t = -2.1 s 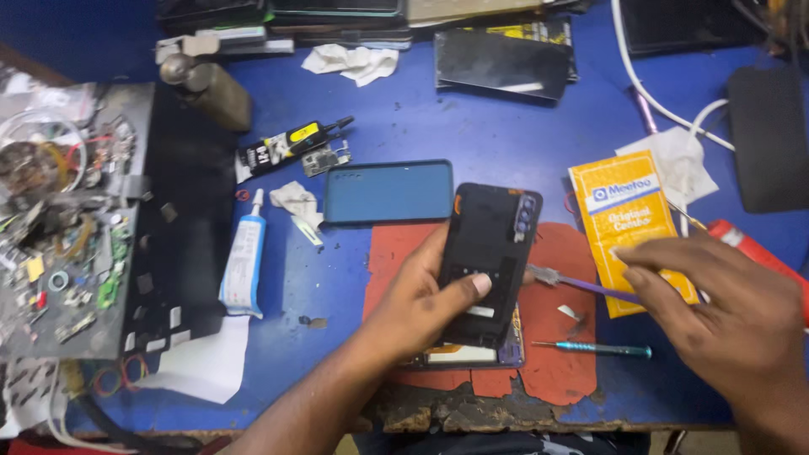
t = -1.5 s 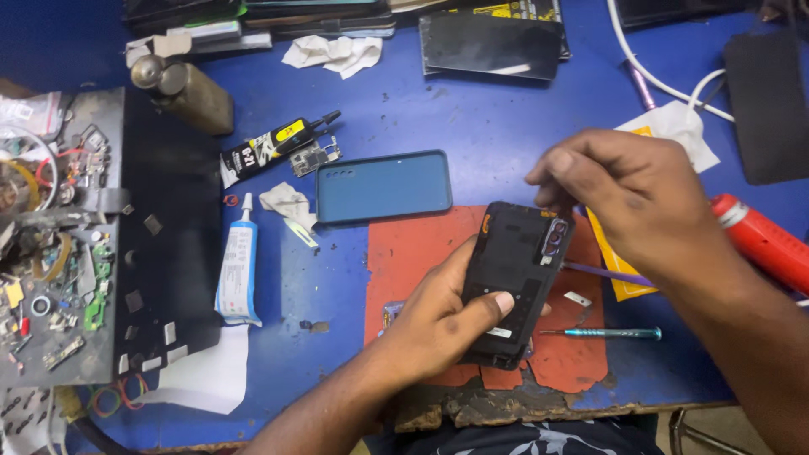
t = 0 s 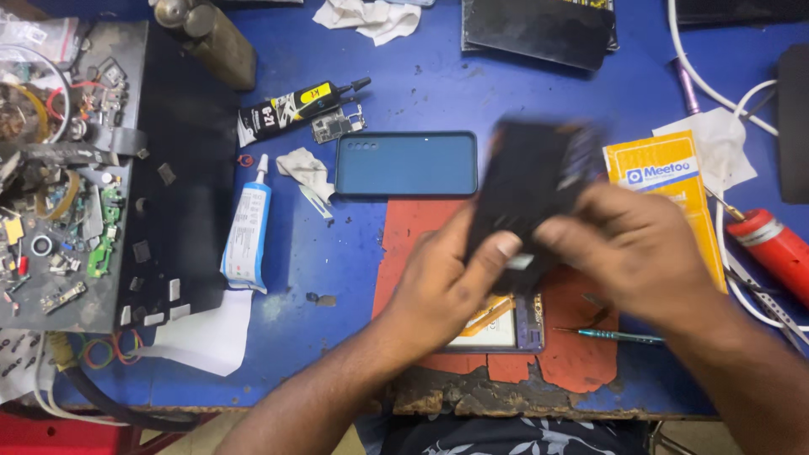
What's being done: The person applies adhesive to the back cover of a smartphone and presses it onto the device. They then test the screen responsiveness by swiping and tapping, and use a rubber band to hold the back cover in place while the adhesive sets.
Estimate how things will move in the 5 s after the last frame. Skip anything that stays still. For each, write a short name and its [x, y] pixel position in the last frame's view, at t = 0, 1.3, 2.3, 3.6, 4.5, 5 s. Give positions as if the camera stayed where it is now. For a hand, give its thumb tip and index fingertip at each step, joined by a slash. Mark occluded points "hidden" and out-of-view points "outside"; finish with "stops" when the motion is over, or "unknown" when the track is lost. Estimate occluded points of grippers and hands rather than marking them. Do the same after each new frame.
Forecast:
smartphone back cover (black inside, iridescent outside): [533, 196] [503, 237] [499, 244] [570, 207] [561, 196] [517, 194]
black glue tube with yellow and white labels: [291, 110] [332, 105] [594, 200] [675, 151] [707, 119] [642, 171]
small black glue cap: [359, 83] [374, 89] [476, 215] hidden [443, 256] hidden
left hand: [510, 237]/[514, 207] [321, 114]/[332, 75] [455, 264]/[430, 197] [403, 192]/[406, 199] [514, 229]/[574, 114] [491, 248]/[415, 89]
right hand: [551, 232]/[556, 226] [510, 250]/[495, 195] [630, 186]/[641, 183] [700, 153]/[738, 135] [758, 137]/[772, 110] [680, 171]/[674, 160]

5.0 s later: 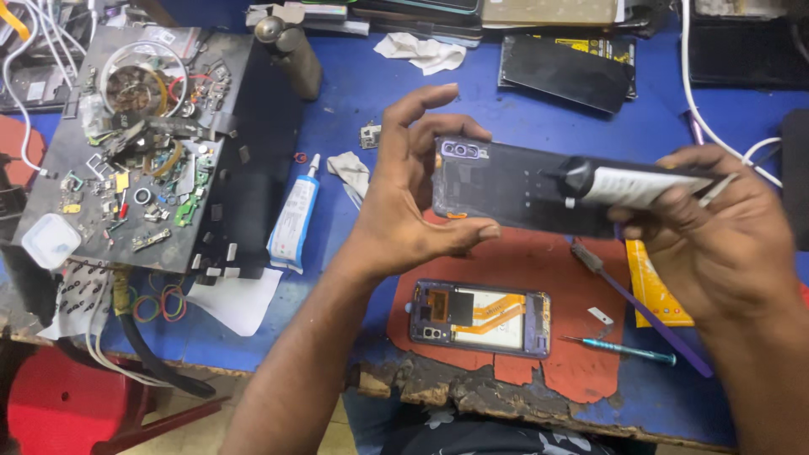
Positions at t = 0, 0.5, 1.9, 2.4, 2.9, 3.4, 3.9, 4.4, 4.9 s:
smartphone back cover (black inside, iridescent outside): [525, 188] [537, 238] [547, 246] [548, 247] [549, 249] [551, 245] [538, 228] [513, 210] [475, 187]
black glue tube with yellow and white labels: [642, 187] [625, 237] [621, 250] [628, 238] [636, 234] [644, 225] [642, 223] [639, 226] [632, 230]
left hand: [501, 238]/[446, 100] [493, 269]/[533, 159] [506, 280]/[543, 185] [504, 284]/[539, 188] [505, 289]/[538, 190] [505, 282]/[540, 184] [484, 259]/[522, 162] [457, 229]/[492, 138] [410, 200]/[454, 113]
right hand: [675, 188]/[671, 179] [651, 231]/[667, 226] [667, 260]/[660, 239] [688, 249]/[678, 236] [697, 244]/[688, 231] [698, 228]/[695, 226] [699, 234]/[689, 230] [702, 233]/[687, 231] [702, 241]/[680, 232]

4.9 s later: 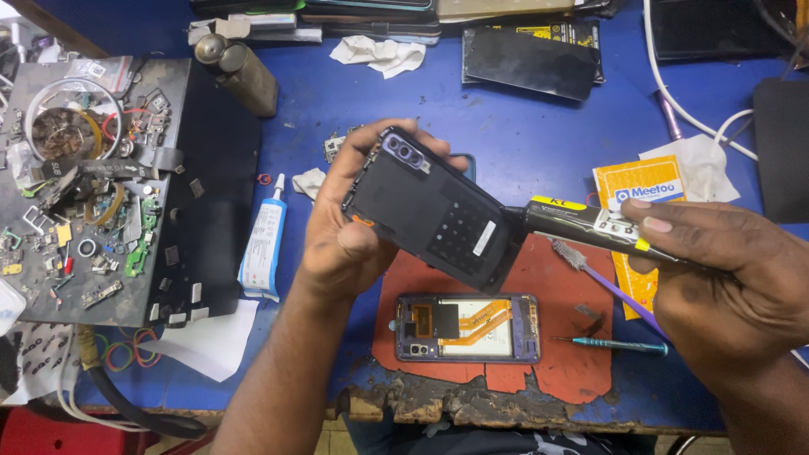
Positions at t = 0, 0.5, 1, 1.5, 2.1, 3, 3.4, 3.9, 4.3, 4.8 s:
smartphone back cover (black inside, iridescent outside): [434, 210] [405, 193] [397, 186] [397, 185] [395, 184] [459, 218] [485, 247] [520, 274] [524, 279] [473, 239]
black glue tube with yellow and white labels: [609, 229] [609, 227] [599, 234] [586, 249] [568, 276] [568, 280] [569, 282] [582, 275] [582, 275] [567, 291]
left hand: [362, 233]/[408, 125] [308, 222]/[371, 100] [301, 222]/[356, 95] [306, 222]/[356, 95] [304, 221]/[356, 102] [397, 235]/[444, 135] [440, 259]/[489, 165] [473, 287]/[530, 199] [479, 286]/[533, 203] [401, 245]/[472, 151]
right hand: [682, 235]/[658, 230] [675, 228]/[661, 231] [670, 234]/[650, 232] [643, 243]/[630, 242] [623, 270]/[610, 258] [627, 275]/[611, 262] [632, 277]/[609, 264] [650, 276]/[630, 260] [645, 270]/[633, 263] [631, 290]/[618, 276]

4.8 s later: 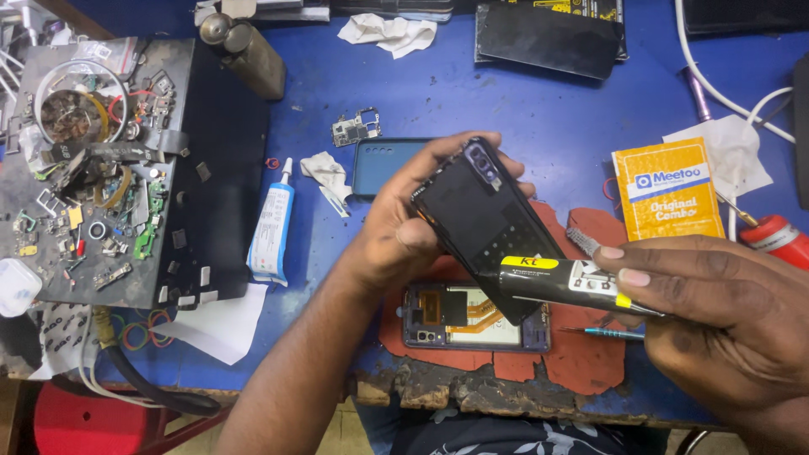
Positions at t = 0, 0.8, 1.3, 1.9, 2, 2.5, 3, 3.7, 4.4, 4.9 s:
smartphone back cover (black inside, iridescent outside): [487, 229] [421, 183] [415, 183] [435, 196] [447, 202] [507, 242] [531, 267] [502, 245] [412, 309] [502, 335]
black glue tube with yellow and white labels: [585, 284] [588, 284] [619, 243] [636, 224] [635, 221] [644, 217] [655, 208] [704, 139] [583, 140] [583, 140]
left hand: [411, 234]/[487, 137] [313, 213]/[395, 93] [311, 209]/[387, 84] [331, 219]/[411, 98] [345, 224]/[428, 106] [438, 246]/[503, 149] [479, 266]/[537, 182] [414, 251]/[494, 150] [275, 376]/[410, 170] [298, 399]/[403, 237]
right hand: [653, 285]/[642, 270] [651, 283]/[636, 268] [692, 250]/[674, 238] [709, 232]/[691, 221] [709, 230]/[691, 219] [713, 218]/[701, 215] [727, 209]/[726, 209] [739, 142]/[758, 114] [605, 221]/[582, 222] [584, 404]/[488, 302]

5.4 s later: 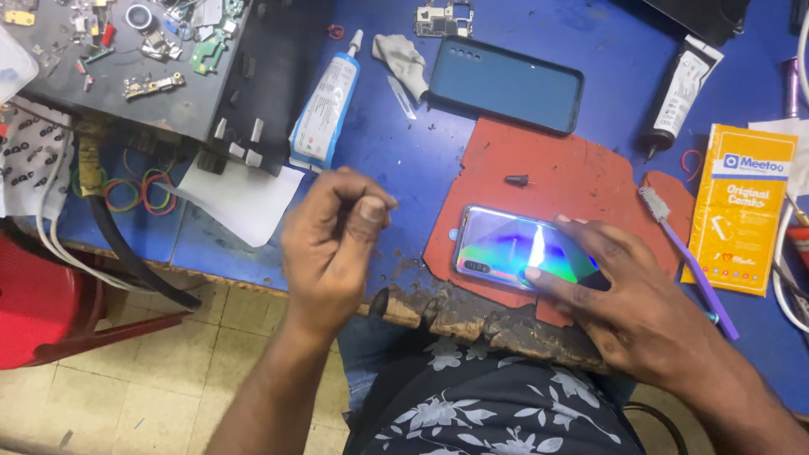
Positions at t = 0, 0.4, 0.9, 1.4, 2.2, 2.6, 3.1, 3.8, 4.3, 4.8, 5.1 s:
left hand: [376, 198]/[380, 206] [417, 229]/[414, 223] [458, 269]/[479, 211] [459, 269]/[478, 204] [509, 279]/[518, 207] [473, 268]/[473, 188] [479, 271]/[477, 190] [483, 269]/[478, 185] [489, 270]/[492, 188] [504, 275]/[513, 196] [500, 301]/[512, 197]
right hand: [576, 311]/[529, 276] [575, 308]/[529, 273] [574, 307]/[526, 272] [563, 308]/[551, 279] [536, 297]/[524, 270] [551, 300]/[542, 275] [592, 311]/[590, 274] [595, 307]/[605, 278] [577, 300]/[598, 284] [531, 295]/[550, 274] [533, 294]/[553, 272]

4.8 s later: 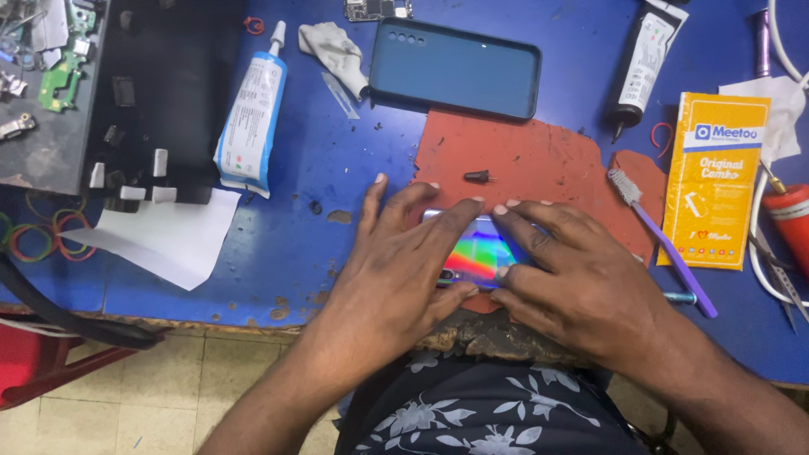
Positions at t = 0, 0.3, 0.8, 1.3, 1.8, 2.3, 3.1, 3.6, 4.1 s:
smartphone back cover (black inside, iridescent outside): [487, 253] [485, 253] [493, 274] hidden hidden hidden hidden hidden hidden
purple-framed smartphone: [487, 254] [485, 255] [493, 277] [509, 279] [500, 281] [493, 277] [511, 278] [550, 258] [549, 262]
left hand: [472, 288]/[474, 202] [469, 319]/[472, 206] [474, 324]/[465, 256] [513, 285]/[512, 222] [505, 265]/[504, 215] [491, 256]/[490, 206] [503, 253]/[497, 177] [545, 334]/[541, 233] [437, 321]/[520, 219]
right hand: [504, 305]/[522, 281] [507, 302]/[525, 277] [522, 313]/[516, 275] [539, 305]/[536, 276] [524, 307]/[518, 271] [528, 313]/[556, 242] [538, 309]/[578, 226] [574, 297]/[645, 199] [571, 311]/[651, 200]

